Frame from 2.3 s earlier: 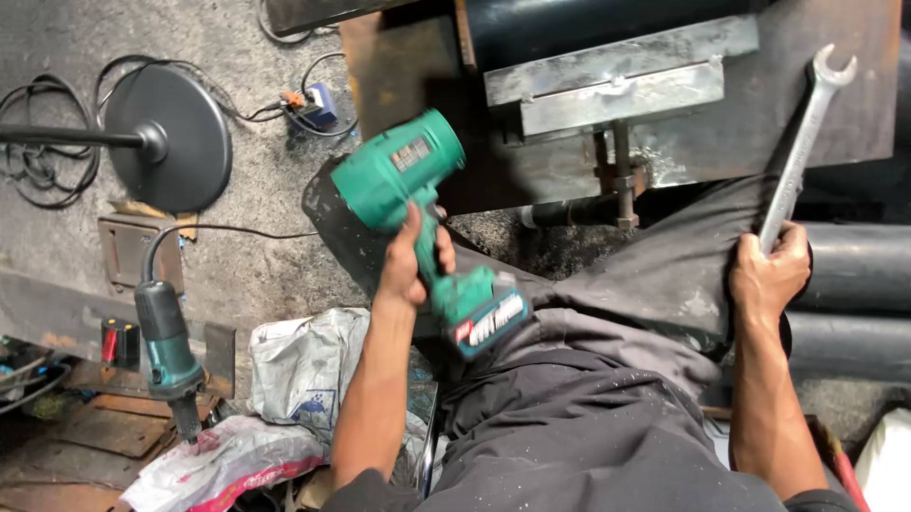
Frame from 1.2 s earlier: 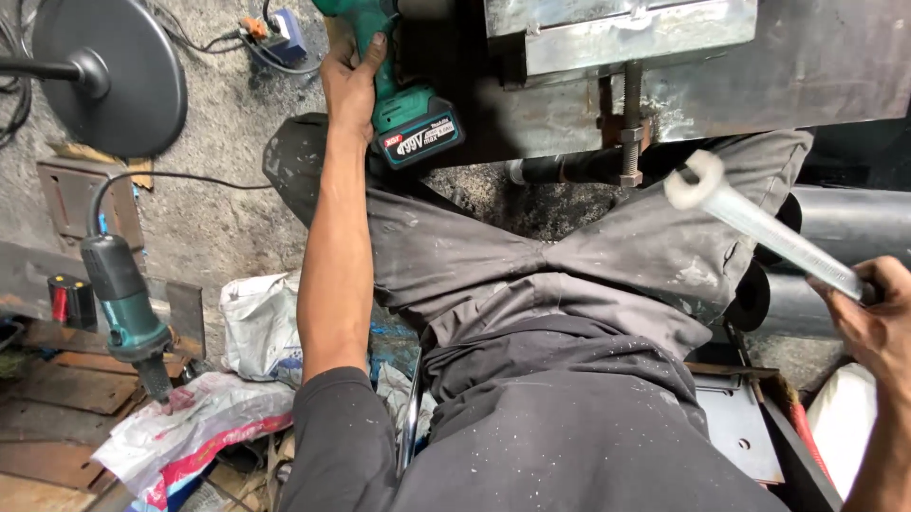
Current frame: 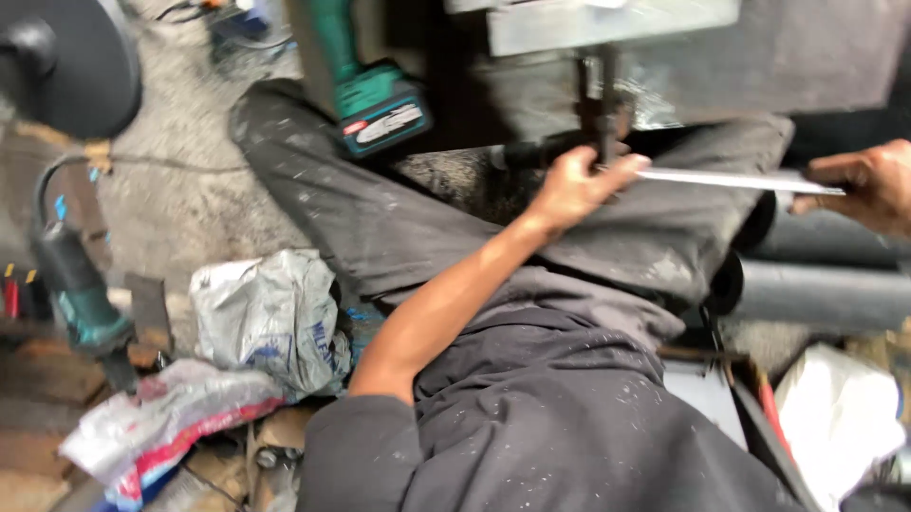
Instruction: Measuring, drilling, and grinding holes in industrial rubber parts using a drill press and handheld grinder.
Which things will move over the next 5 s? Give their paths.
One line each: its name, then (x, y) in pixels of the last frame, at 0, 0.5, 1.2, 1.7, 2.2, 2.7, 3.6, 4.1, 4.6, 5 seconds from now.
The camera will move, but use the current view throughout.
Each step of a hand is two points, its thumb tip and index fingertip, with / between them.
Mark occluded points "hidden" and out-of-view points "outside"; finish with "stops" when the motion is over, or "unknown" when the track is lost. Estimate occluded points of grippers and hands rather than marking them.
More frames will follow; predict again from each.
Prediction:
silver combination wrench: (733, 179) (741, 196) (753, 220) (720, 268) (711, 266) (549, 266) (708, 199) (762, 176) (740, 226) (588, 258)
threaded hex bolt: (608, 111) (617, 130) (625, 129) (606, 136) (623, 138) (634, 140) (613, 89) (613, 89) (610, 117) (596, 128)
left hand: (635, 160)/(621, 172) (642, 176)/(622, 191) (639, 166)/(610, 205) (610, 163)/(612, 178) (602, 145)/(639, 187) (615, 145)/(651, 168) (561, 116)/(627, 137) (566, 113)/(630, 133) (582, 136)/(626, 158) (593, 153)/(625, 181)

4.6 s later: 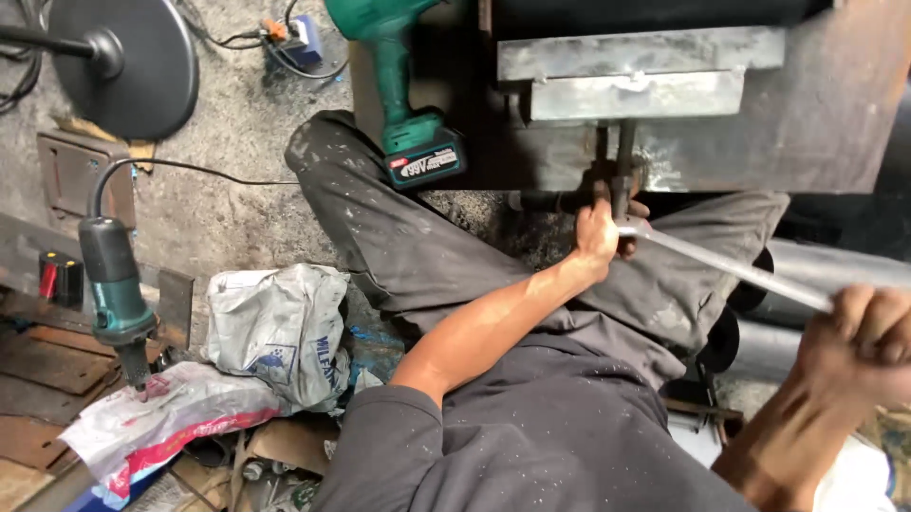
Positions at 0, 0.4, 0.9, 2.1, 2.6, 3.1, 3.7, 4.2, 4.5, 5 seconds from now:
silver combination wrench: (747, 274) (612, 310) (513, 270) (778, 244) (777, 229) (776, 214) (742, 196) (722, 185) (726, 193) (810, 299)
threaded hex bolt: (623, 174) (613, 186) (605, 181) (637, 146) (637, 146) (637, 146) (628, 150) (607, 149) (611, 151) (662, 165)
left hand: (595, 186)/(636, 207) (604, 200)/(635, 228) (596, 197)/(624, 219) (592, 171)/(647, 190) (603, 171)/(658, 191) (596, 166)/(649, 178) (668, 196)/(650, 192) (668, 197)/(638, 188) (668, 197)/(648, 201) (660, 216)/(671, 209)
right hand: outside/(890, 364) (567, 398)/(600, 403) (390, 308)/(415, 302) outside outside outside (878, 176)/(862, 176) (836, 164)/(811, 161) (848, 171)/(824, 169) outside/(908, 366)

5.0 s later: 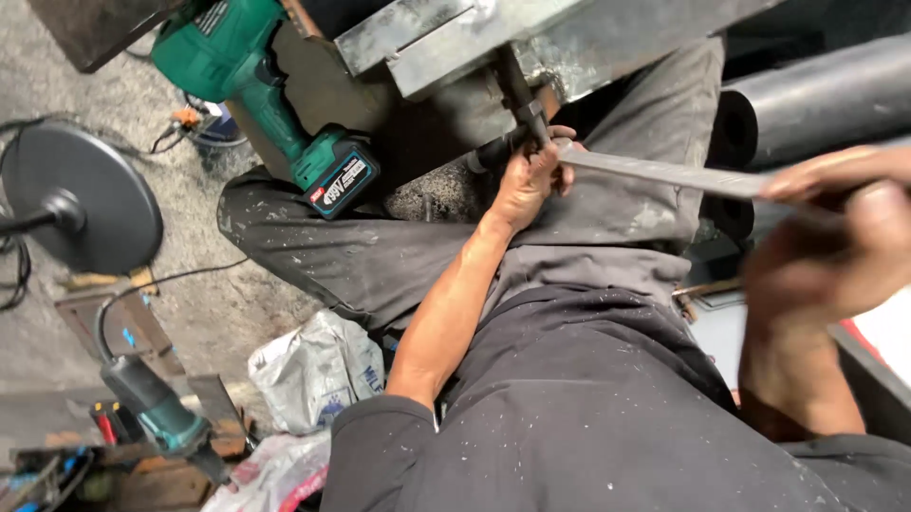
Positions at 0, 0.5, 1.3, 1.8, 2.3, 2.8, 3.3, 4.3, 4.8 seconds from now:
silver combination wrench: (712, 179) (459, 206) (435, 244) (589, 177) (705, 126) (697, 128) (678, 130) (697, 154) (496, 252)
threaded hex bolt: (524, 102) (531, 90) (520, 113) (520, 113) (522, 115) (517, 115) (516, 122) (526, 121) (515, 121)
left hand: (557, 151)/(572, 139) (510, 160)/(530, 157) (501, 176)/(510, 163) (532, 167)/(540, 145) (546, 183)/(544, 149) (553, 187)/(542, 150) (570, 180)/(545, 144) (562, 158)/(567, 163) (518, 137)/(557, 138)
right hand: (868, 206)/(825, 211) (361, 288)/(319, 273) (375, 280)/(368, 268) unknown

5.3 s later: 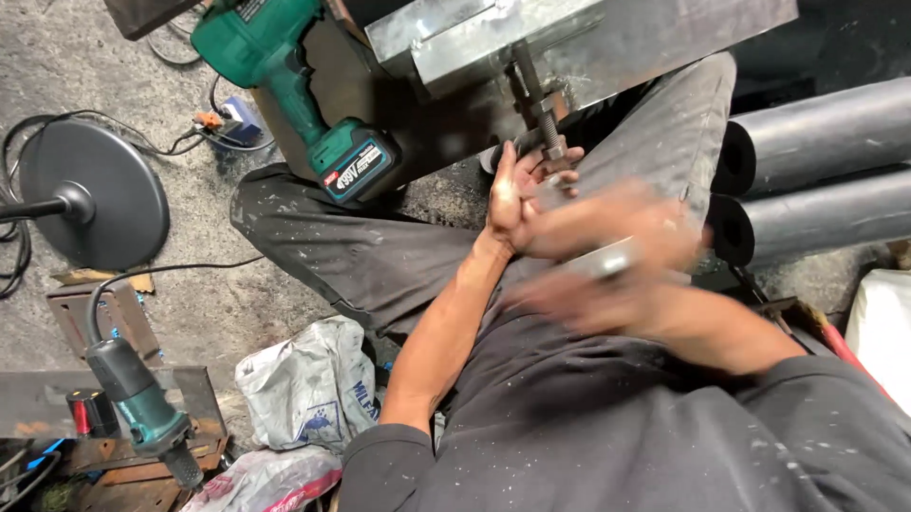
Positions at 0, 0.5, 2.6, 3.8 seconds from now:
silver combination wrench: (584, 235) hidden (717, 180) (507, 233)
left hand: (507, 144)/(561, 142) (519, 148)/(569, 148) (514, 159)/(561, 161) (507, 155)/(551, 159)

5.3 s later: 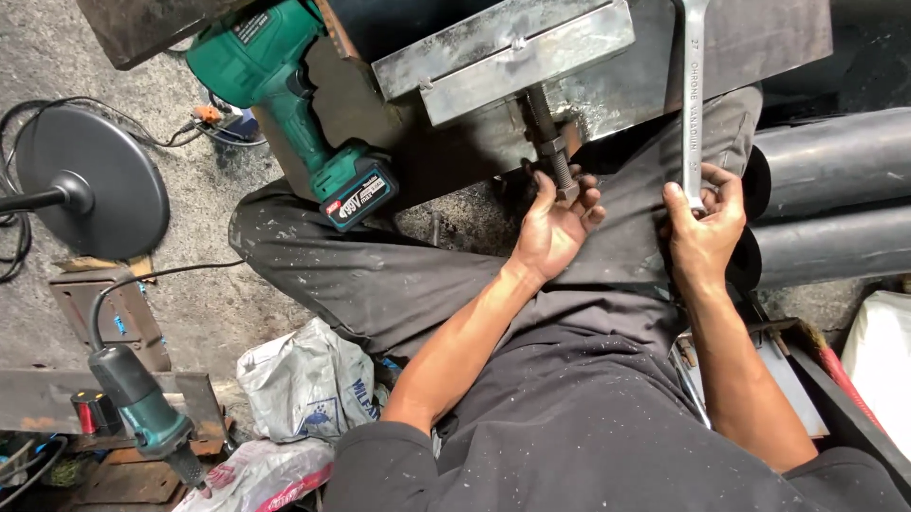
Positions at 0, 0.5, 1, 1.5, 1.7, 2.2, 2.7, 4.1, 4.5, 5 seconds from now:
silver combination wrench: (693, 100) (691, 95) (679, 84) (690, 107) stops
welded steel clamp block: (512, 50) (512, 50) (512, 50) (512, 50) (523, 48) (522, 54) (526, 60) (525, 66) (545, 33) outside
threaded hex bolt: (551, 144) (547, 146) (531, 145) (542, 143) (539, 150) (532, 156) (536, 158) (530, 170) (540, 156) (553, 108)
left hand: (542, 176)/(576, 175) (555, 184)/(573, 184) (543, 191)/(556, 184) (490, 115)/(467, 73) (498, 91)/(477, 20) (489, 116)/(478, 8) (490, 118)/(486, 13) (479, 116)/(477, 29) (491, 94)/(491, 1) outside
right hand: (668, 187)/(697, 170) (673, 184)/(702, 172) (679, 176)/(689, 173) (587, 173)/(549, 196) (568, 194)/(572, 183) (565, 190)/(539, 204) (587, 193)/(546, 194) (563, 199)/(540, 200) (539, 193)/(551, 177) (551, 160)/(556, 151)

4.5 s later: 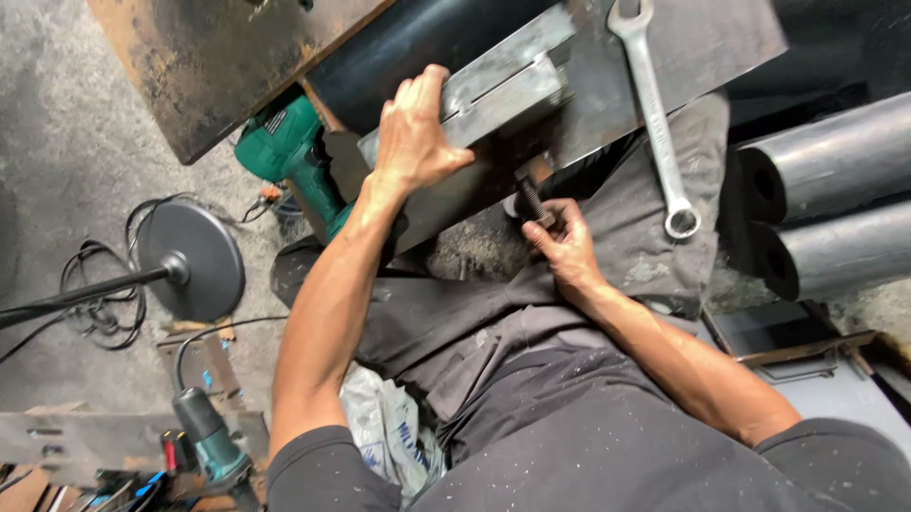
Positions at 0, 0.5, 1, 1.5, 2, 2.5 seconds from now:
silver combination wrench: (653, 118) (653, 118) (653, 118) (653, 118) (675, 39) (682, 38)
welded steel clamp block: (473, 94) outside outside outside hidden hidden
threaded hex bolt: (528, 191) (531, 146) (520, 152) (525, 119) (525, 119) (522, 137)
left hand: (464, 146)/(444, 75) outside unknown
right hand: (528, 223)/(540, 207) (533, 192)/(540, 183) (526, 197)/(525, 190) (608, 152)/(619, 121) (671, 100)/(698, 53) (679, 105)/(704, 63)

